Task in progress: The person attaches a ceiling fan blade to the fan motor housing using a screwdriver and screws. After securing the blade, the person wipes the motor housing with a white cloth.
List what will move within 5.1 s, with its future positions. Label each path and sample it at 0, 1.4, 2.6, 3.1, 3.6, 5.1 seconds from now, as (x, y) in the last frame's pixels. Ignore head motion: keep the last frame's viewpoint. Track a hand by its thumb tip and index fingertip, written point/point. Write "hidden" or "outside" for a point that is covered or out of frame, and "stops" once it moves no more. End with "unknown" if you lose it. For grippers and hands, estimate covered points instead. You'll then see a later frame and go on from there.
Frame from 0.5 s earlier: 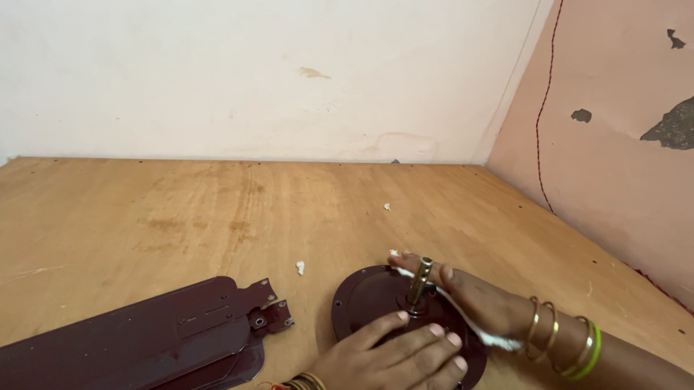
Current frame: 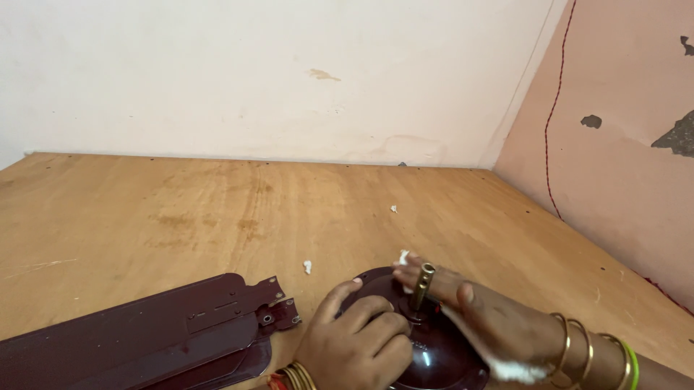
white cloth: (505, 368) (497, 344) (505, 366) (500, 377) (496, 342) (490, 350)
left hand: (399, 349)/(393, 347) (418, 383)/(439, 373) (403, 371)/(391, 380) (424, 381)/(448, 374) (425, 377)/(417, 376) outside/(432, 363)
right hand: (460, 290)/(405, 276) (451, 275)/(410, 267) (463, 291)/(411, 270) (463, 292)/(408, 275) (453, 270)/(409, 267) (438, 281)/(410, 267)

